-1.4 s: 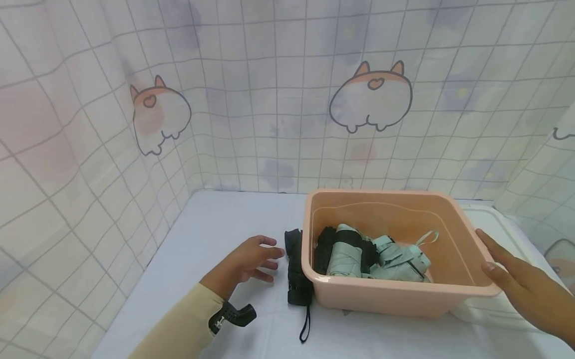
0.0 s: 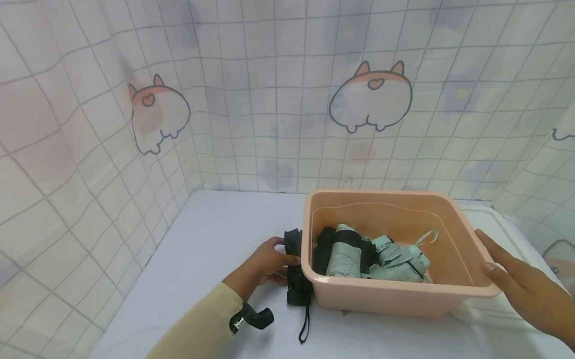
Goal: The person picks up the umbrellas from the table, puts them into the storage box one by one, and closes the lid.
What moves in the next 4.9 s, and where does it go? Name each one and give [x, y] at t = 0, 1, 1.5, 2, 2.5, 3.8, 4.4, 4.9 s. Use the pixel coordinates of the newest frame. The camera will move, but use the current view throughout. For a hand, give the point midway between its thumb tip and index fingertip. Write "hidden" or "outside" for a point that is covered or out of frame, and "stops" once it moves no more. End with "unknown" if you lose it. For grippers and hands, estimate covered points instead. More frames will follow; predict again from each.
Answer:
black folded umbrella: [296, 268] [297, 268] [289, 265] [284, 256] [281, 248] [280, 228] [295, 225] [304, 224]
left hand: [292, 247] [295, 248] [286, 246] [278, 236] [275, 229] [273, 209] [287, 206] [296, 204]

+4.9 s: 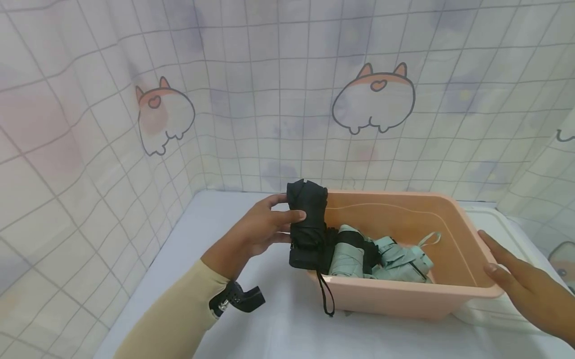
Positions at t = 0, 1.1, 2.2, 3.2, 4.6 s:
black folded umbrella: [307, 224] [331, 221] [353, 227] [384, 249] [384, 249]
left hand: [299, 205] [320, 201] [340, 207] [312, 213] [312, 285]

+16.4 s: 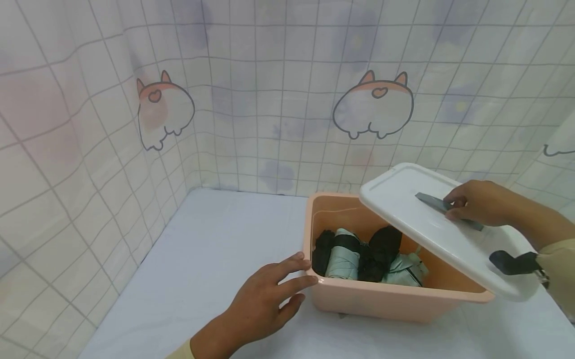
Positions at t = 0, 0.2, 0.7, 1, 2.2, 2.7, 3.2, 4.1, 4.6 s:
white box lid with gray handle: [449, 227] [444, 227] [436, 226] [431, 226] [412, 226] [406, 227] [402, 230] [395, 240] [395, 241]
right hand: [439, 210] [434, 209] [425, 208] [420, 209] [400, 213] [393, 216] [388, 219] [380, 229] [381, 232]

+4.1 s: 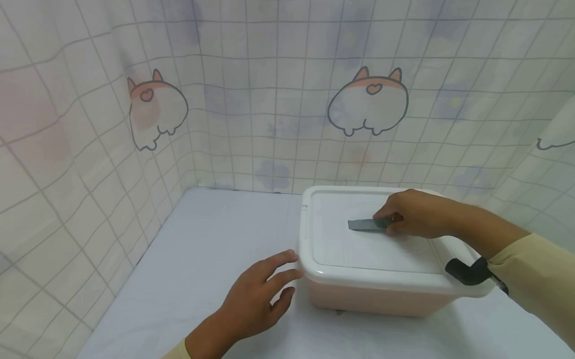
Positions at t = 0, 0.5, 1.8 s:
right hand: [375, 226] [377, 228] [433, 220]

